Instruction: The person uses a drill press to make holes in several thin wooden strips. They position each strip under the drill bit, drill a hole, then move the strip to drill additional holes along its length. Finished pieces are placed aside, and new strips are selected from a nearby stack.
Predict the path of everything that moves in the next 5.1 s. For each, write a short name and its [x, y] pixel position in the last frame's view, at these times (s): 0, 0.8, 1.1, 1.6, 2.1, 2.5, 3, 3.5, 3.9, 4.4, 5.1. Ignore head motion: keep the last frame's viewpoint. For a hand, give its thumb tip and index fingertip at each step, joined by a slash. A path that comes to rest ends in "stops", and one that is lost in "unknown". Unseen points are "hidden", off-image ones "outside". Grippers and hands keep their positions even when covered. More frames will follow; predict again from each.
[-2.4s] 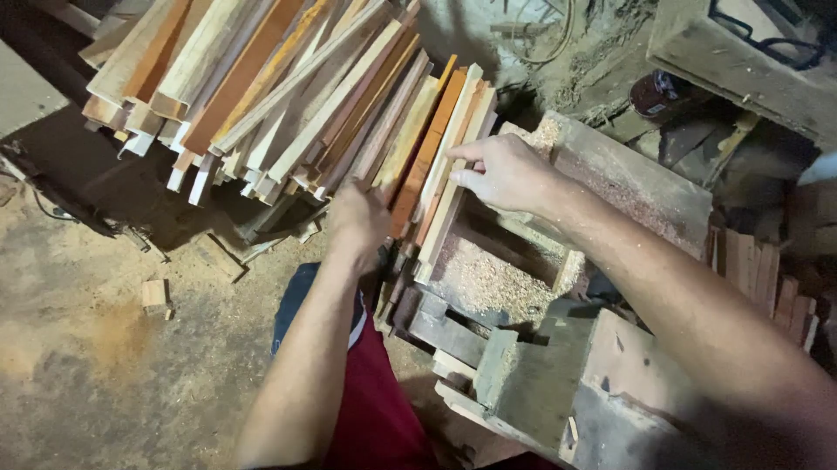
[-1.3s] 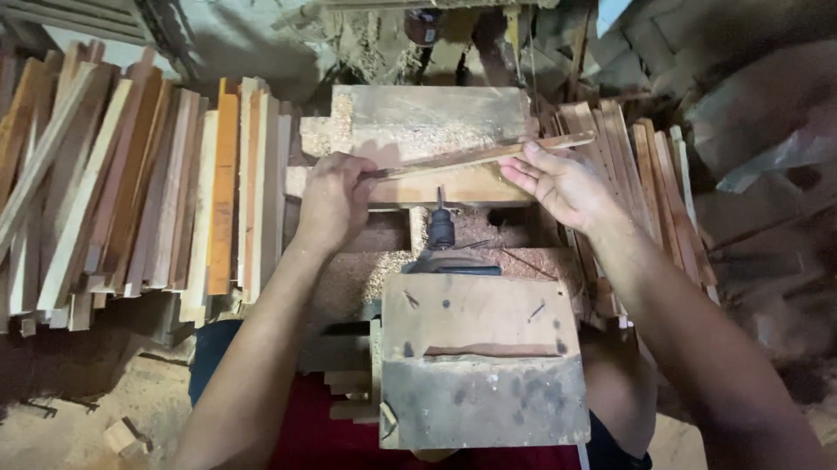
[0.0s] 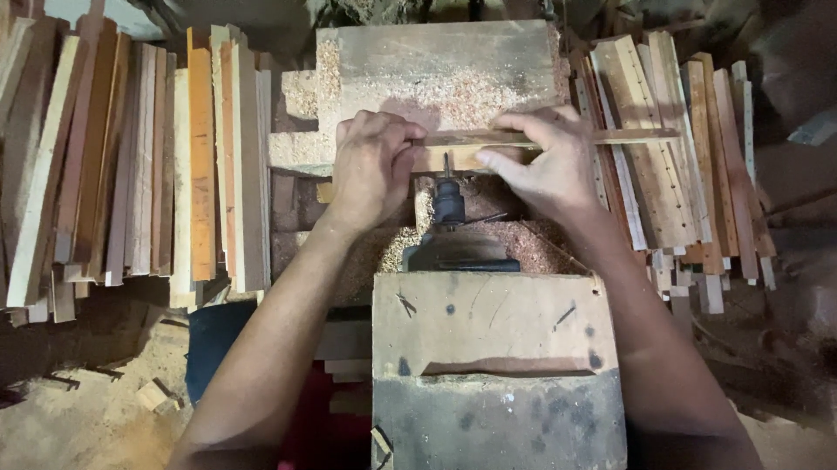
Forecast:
thin brown wooden strip: [547, 137] [555, 142] [559, 146] [558, 149] [549, 141] [534, 145] [534, 153] [531, 156] [508, 144] [508, 148] [509, 155]
left hand: [415, 155]/[420, 145] [430, 154]/[430, 146] [436, 153]/[432, 148] [433, 158]/[433, 151] [426, 153]/[433, 151] [425, 159]/[424, 152] [428, 162]/[426, 155] [428, 169]/[425, 160] [398, 166]/[399, 151] [402, 164]/[402, 153] [406, 168]/[406, 159]
right hand: [483, 160]/[496, 128] [490, 150]/[502, 137] [490, 154]/[505, 140] [489, 164]/[507, 140] [484, 152]/[501, 133] [469, 160]/[485, 140] [470, 163]/[485, 142] [472, 170]/[486, 150] [504, 159]/[522, 136] [503, 161]/[524, 133] [501, 167]/[523, 141]

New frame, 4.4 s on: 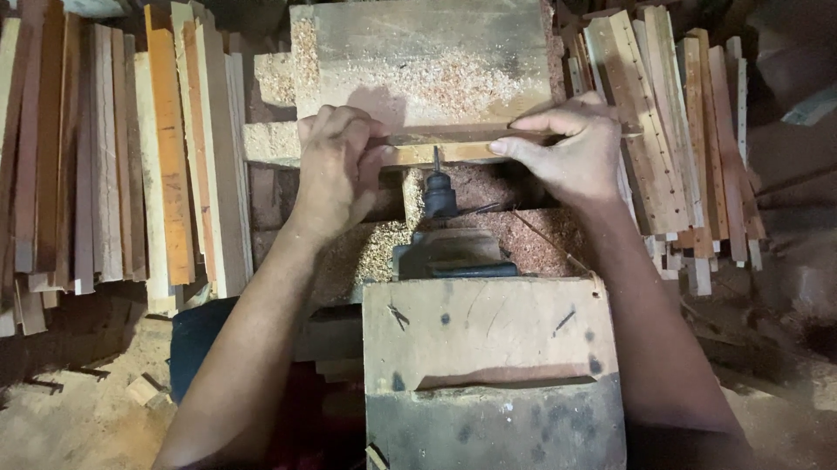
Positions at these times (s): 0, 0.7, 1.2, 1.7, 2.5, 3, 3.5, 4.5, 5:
thin brown wooden strip: [498, 134] [499, 142] [482, 134] [480, 143] [456, 138] [456, 142] [446, 129] [439, 145] [421, 135]
left hand: [385, 153]/[385, 143] [389, 158]/[389, 149] [396, 153]/[403, 140] [405, 157]/[404, 150] [375, 158]/[373, 145] [378, 162]/[377, 153] [386, 154]/[396, 133] [396, 155]/[397, 148] [370, 158]/[369, 141]
right hand: [493, 148]/[515, 117] [491, 155]/[514, 127] [472, 151]/[491, 124] [472, 153]/[493, 123] [488, 153]/[509, 125] [492, 155]/[511, 126] [481, 144]/[501, 126] [470, 151]/[490, 131] [482, 143]/[498, 116]

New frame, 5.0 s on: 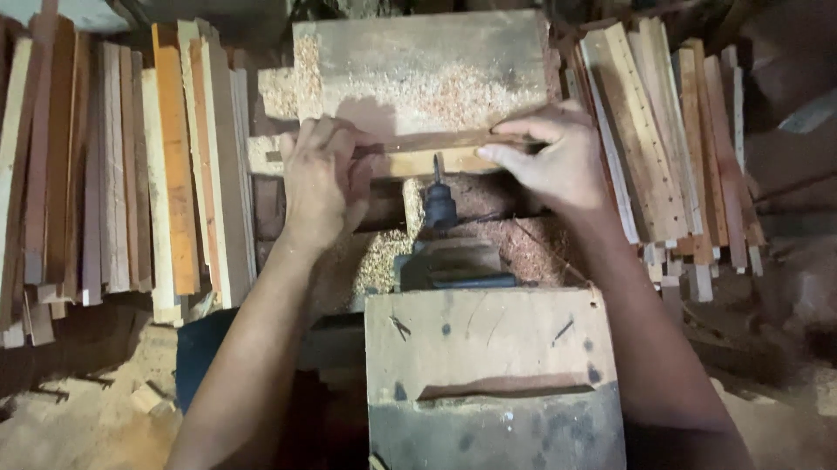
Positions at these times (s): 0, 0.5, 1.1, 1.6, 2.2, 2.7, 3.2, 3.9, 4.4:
thin brown wooden strip: [418, 144] [418, 147] [418, 155] [396, 143] [394, 149] [387, 143] [368, 146] [369, 163] [345, 147]
left hand: [368, 166]/[367, 150] [374, 165]/[372, 153] [372, 179]/[373, 160] [397, 155]/[399, 143] [403, 155]/[400, 147] [390, 159]/[386, 145] [397, 150]/[402, 142] [403, 163]/[401, 161] [398, 157]/[402, 144]
right hand: [478, 152]/[494, 125] [481, 156]/[496, 131] [484, 163]/[498, 140] [462, 147]/[475, 128] [457, 165]/[472, 144] [467, 147]/[476, 124] [468, 150]/[476, 132] [469, 166]/[476, 151] [464, 151]/[469, 135]

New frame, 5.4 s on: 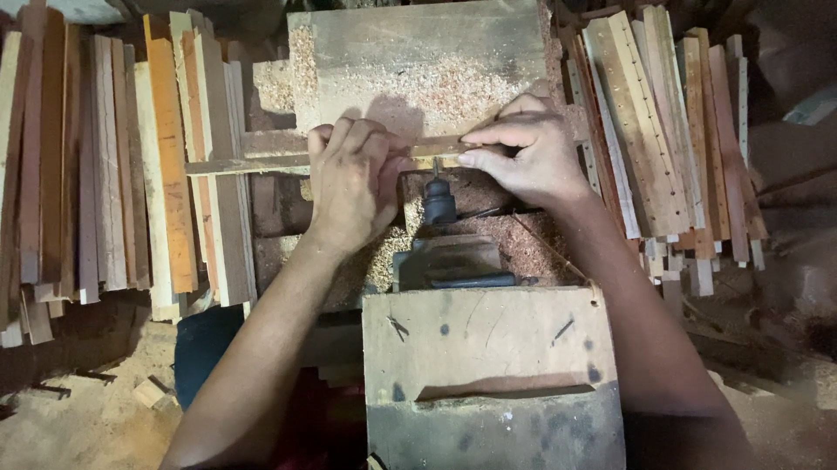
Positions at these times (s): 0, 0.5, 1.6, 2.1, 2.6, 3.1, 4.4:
thin brown wooden strip: [340, 159] [342, 167] [319, 156] [319, 160] [319, 162] [320, 147] hidden
left hand: [399, 158]/[399, 153] [400, 163]/[399, 166] [398, 156]/[401, 148] [402, 157]/[403, 152] [400, 160]/[402, 155] [401, 150]/[402, 142] [684, 189]/[661, 158]
right hand: [463, 158]/[467, 139] [463, 167]/[472, 149] [456, 151]/[458, 139] [457, 156]/[459, 140] [457, 158]/[460, 144] [454, 153]/[459, 136] [712, 176]/[721, 209]

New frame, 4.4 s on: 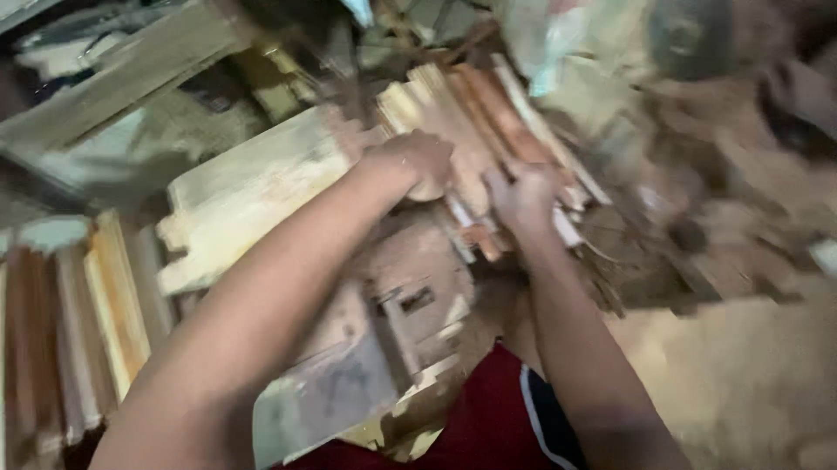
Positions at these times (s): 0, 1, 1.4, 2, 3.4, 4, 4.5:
pale wooden strip with one dark face: hidden [85, 276] [91, 273] [265, 183] [311, 167] [326, 169] [314, 160]
left hand: [450, 180]/[442, 165] [81, 339]/[92, 339] [113, 361]/[77, 360] [198, 213]/[196, 203] [234, 205]/[223, 180] [240, 209]/[234, 193] [209, 186]/[218, 178]
right hand: [487, 166]/[507, 186] [112, 314]/[84, 299] [90, 309]/[77, 291] [264, 166]/[290, 175] [387, 176]/[382, 143] [397, 160]/[392, 141] [380, 140]/[385, 119]

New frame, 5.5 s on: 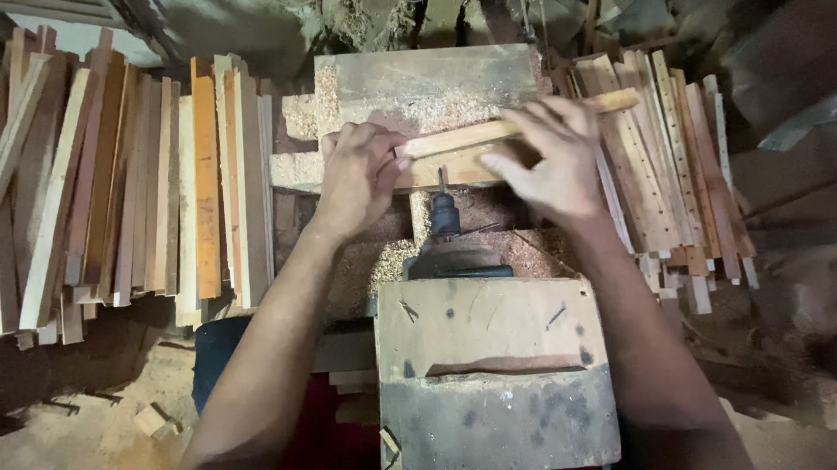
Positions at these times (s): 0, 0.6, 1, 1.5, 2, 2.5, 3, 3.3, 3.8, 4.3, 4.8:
pale wooden strip with one dark face: [518, 125] [543, 142] [513, 142] [511, 141] [513, 140] [533, 134] [544, 144] stops
left hand: [404, 163]/[404, 148] [417, 174]/[424, 156] [393, 164]/[403, 147] [392, 163]/[405, 146] [395, 160]/[405, 141] [410, 162]/[417, 148] [418, 164]/[422, 151] [418, 163]/[422, 148] [417, 166]/[421, 152] [412, 162]/[422, 151] [423, 166]/[427, 152]
right hand: [487, 150]/[502, 112] [481, 166]/[499, 138] [601, 107]/[602, 157] [590, 118]/[593, 150] [592, 118]/[594, 148] [491, 156]/[508, 122] [490, 161]/[510, 136] [491, 160]/[510, 138] [492, 159]/[509, 136] [490, 159]/[502, 135] [481, 165]/[501, 141]

